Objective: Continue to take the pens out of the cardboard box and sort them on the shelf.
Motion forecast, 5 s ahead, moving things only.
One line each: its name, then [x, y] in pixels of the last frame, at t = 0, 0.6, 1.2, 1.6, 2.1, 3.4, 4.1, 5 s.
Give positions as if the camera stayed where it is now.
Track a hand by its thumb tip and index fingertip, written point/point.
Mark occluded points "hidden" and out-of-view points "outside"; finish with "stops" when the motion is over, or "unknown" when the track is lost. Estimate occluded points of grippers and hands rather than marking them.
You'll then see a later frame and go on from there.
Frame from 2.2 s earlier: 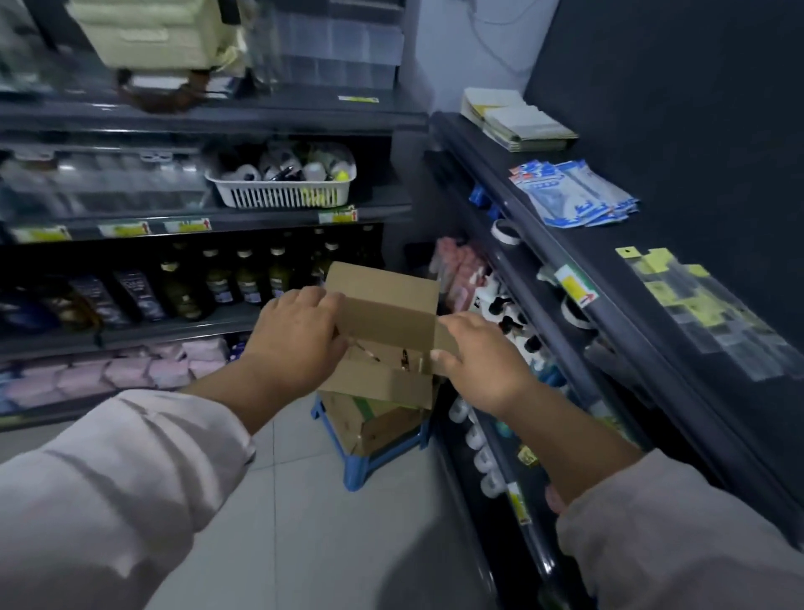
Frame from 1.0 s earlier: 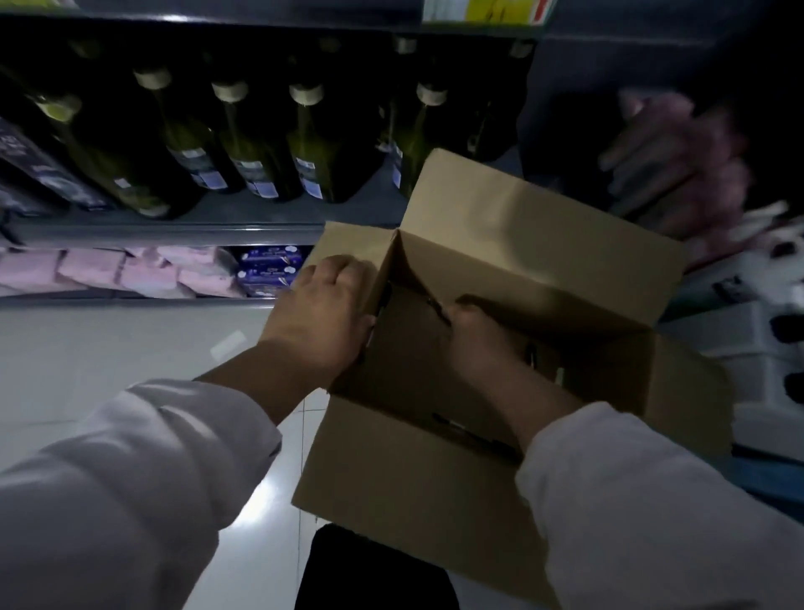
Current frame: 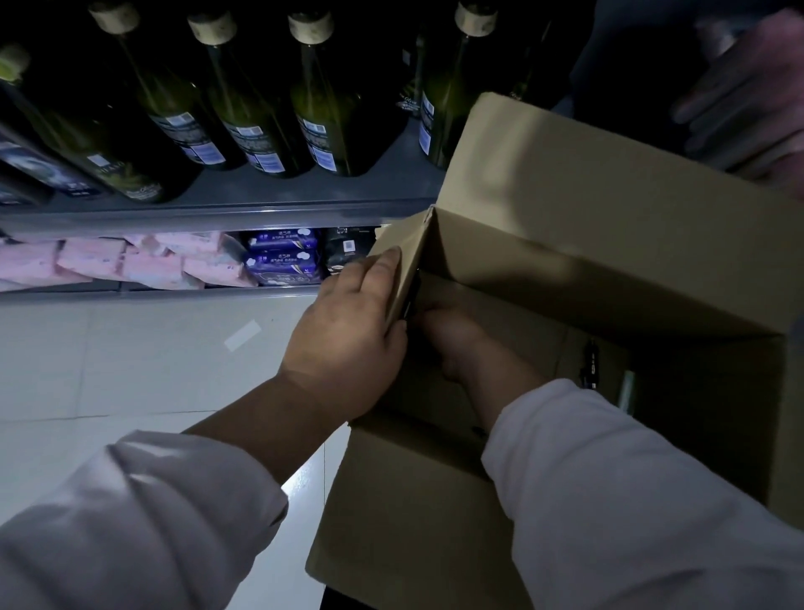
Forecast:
pale green pen: [627, 391] [627, 391] [627, 391] [627, 391] hidden hidden [784, 531] hidden
bunch of black and clear pens: [443, 319] [415, 328] [502, 407] [500, 396] [562, 371] [508, 366] [669, 303] hidden
left hand: [405, 314]/[392, 233] [407, 316]/[397, 234] [406, 317]/[393, 238] [409, 314]/[401, 236] [426, 318]/[421, 242] [423, 316]/[422, 256] outside/[716, 251] unknown
right hand: [408, 330]/[400, 324] [404, 331]/[402, 318] [511, 454]/[512, 410] [512, 418]/[517, 406] [584, 405]/[616, 374] [524, 393]/[523, 367] [725, 272]/[745, 239] unknown

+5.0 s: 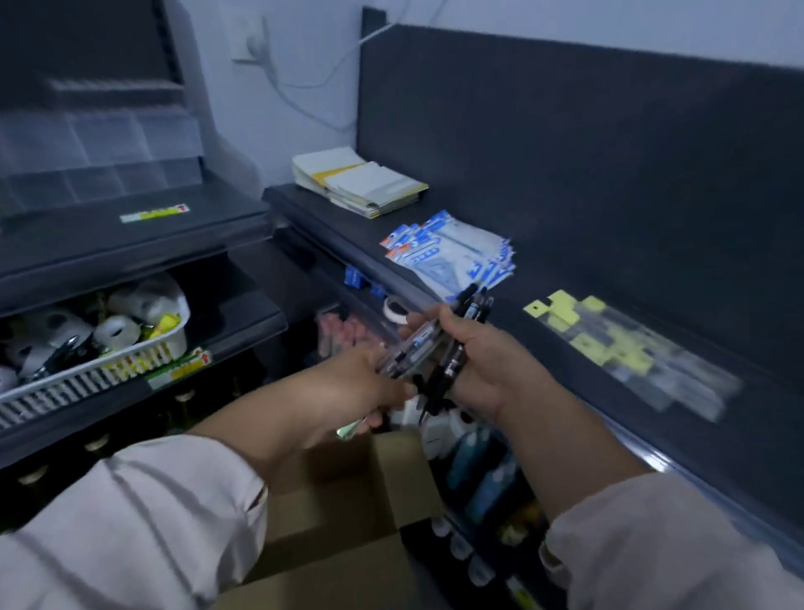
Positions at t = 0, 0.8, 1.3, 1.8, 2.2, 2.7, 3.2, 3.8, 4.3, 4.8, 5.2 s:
pale green pen: [357, 423] outside outside outside outside outside outside outside outside outside hidden
bunch of black and clear pens: [442, 350] outside outside outside outside outside outside outside outside hidden hidden
left hand: [412, 391]/[413, 388] outside outside outside outside outside outside outside outside outside unknown
right hand: [435, 309]/[423, 313] outside outside outside outside outside outside outside outside outside unknown

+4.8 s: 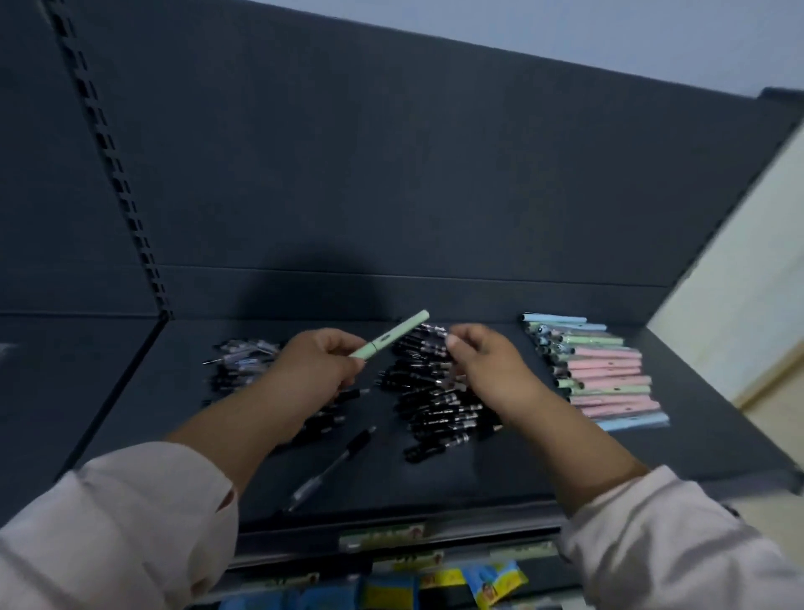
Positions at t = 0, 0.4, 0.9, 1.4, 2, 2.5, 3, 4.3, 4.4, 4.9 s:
pale green pen: [387, 338] [546, 350] [621, 382] hidden hidden hidden hidden hidden hidden hidden
pile of pastel pens: [597, 371] [597, 371] [597, 371] [601, 373] [590, 376] [581, 380] [587, 382] [629, 393] [630, 393] [611, 400]
left hand: [359, 359]/[371, 348] [523, 357]/[537, 349] [605, 387]/[598, 370] [590, 350]/[553, 338] [587, 336]/[549, 323] [558, 315]/[528, 305] [582, 340]/[561, 317] [649, 388]/[601, 351] [653, 391]/[602, 354] [602, 372]/[577, 342]
right hand: [446, 336]/[438, 339] [566, 344]/[572, 334] [642, 377]/[644, 371] [626, 365]/[622, 340] [605, 336]/[603, 320] [588, 324]/[581, 313] [586, 346]/[566, 324] [649, 391]/[598, 356] [651, 394]/[601, 357] [608, 375]/[589, 345]

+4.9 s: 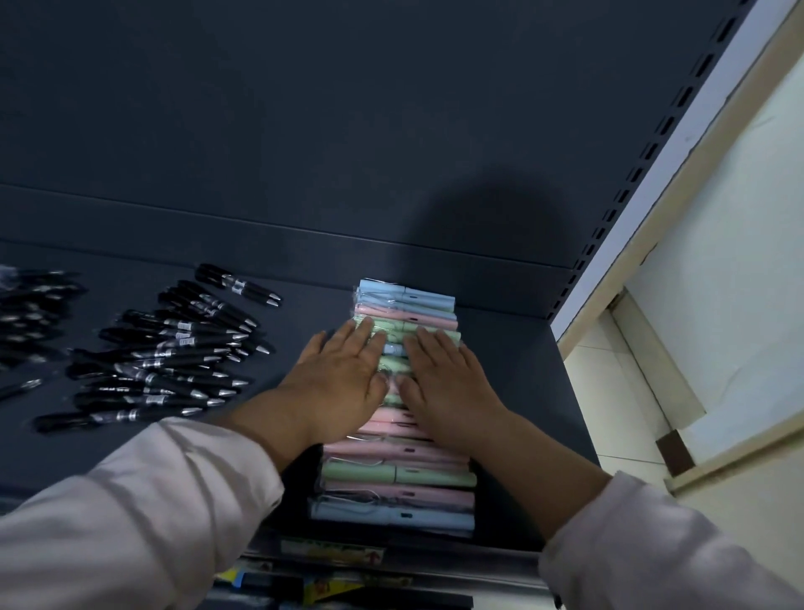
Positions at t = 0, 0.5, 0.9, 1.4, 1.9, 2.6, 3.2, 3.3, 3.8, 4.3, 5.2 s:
pile of pastel pens: [397, 405] [397, 385] stops
pile of black pens: [163, 355] [163, 355] [207, 344] [193, 342] [211, 341] [207, 346] [205, 348] [201, 348] [207, 354] [205, 371] [199, 362]
left hand: [387, 365]/[385, 322] [306, 316]/[300, 268] [205, 347]/[212, 287] [100, 422]/[116, 317] [144, 397]/[155, 304] [188, 290]/[218, 253] [200, 287]/[228, 279] [198, 289]/[230, 276] [142, 260]/[155, 251] [158, 269]/[163, 251] [185, 316]/[201, 281]
right hand: [400, 370]/[408, 329] [343, 333]/[351, 292] [236, 370]/[257, 316] [162, 373]/[210, 330] [198, 324]/[235, 288] [181, 331]/[224, 299] [110, 338]/[184, 299] [102, 338]/[183, 298] [219, 304]/[271, 287] [226, 295]/[273, 277] [192, 320]/[225, 291]

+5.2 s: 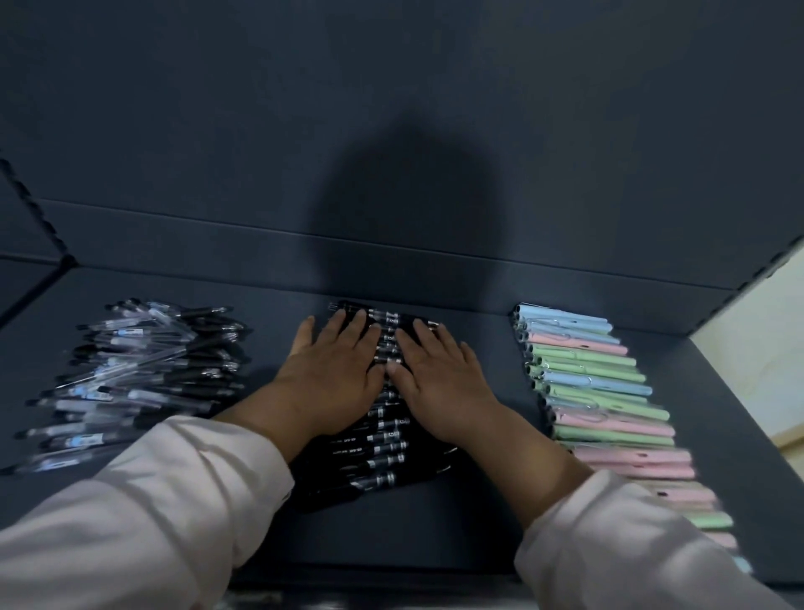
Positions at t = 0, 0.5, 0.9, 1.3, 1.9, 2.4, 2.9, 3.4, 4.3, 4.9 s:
left hand: [384, 358]/[377, 316] [379, 398]/[376, 341] [409, 489]/[392, 380] [393, 526]/[399, 414] [371, 480]/[365, 394] [373, 405]/[339, 354] [369, 390]/[359, 336] [283, 369]/[259, 290] [66, 432]/[105, 323] [61, 331]/[70, 292]
right hand: [390, 362]/[398, 326] [397, 381]/[401, 337] [419, 409]/[438, 354] [454, 466]/[449, 413] [393, 457]/[411, 402] [391, 423]/[429, 375] [379, 394]/[389, 341] [308, 380]/[315, 314] [162, 363]/[232, 318] [182, 351]/[223, 325]

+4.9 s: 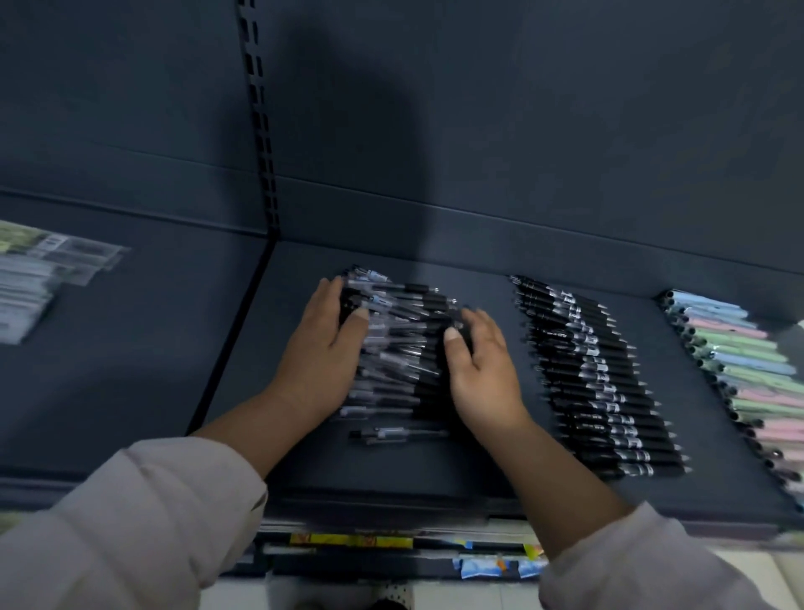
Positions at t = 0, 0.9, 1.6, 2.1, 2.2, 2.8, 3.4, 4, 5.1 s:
black pen with white label: hidden hidden hidden [405, 321] [405, 321] [390, 315] [425, 300] [592, 340] hidden
pile of clear pens: [396, 356] [400, 357] [401, 357] [405, 354] [407, 355] [416, 343] [416, 343] [416, 343] [407, 354]
left hand: [362, 307]/[340, 270] [369, 271]/[350, 236] [385, 287]/[373, 259] [402, 303]/[389, 260] [393, 303]/[383, 256] [356, 306]/[362, 295] [386, 276]/[383, 284] [554, 326]/[555, 324] [376, 306]/[359, 267]
right hand: [449, 328]/[459, 304] [444, 284]/[463, 263] [426, 293]/[433, 277] [417, 301]/[430, 272] [419, 302]/[435, 272] [428, 311]/[438, 314] [472, 322]/[473, 314] [654, 352]/[639, 345] [419, 317]/[438, 284]

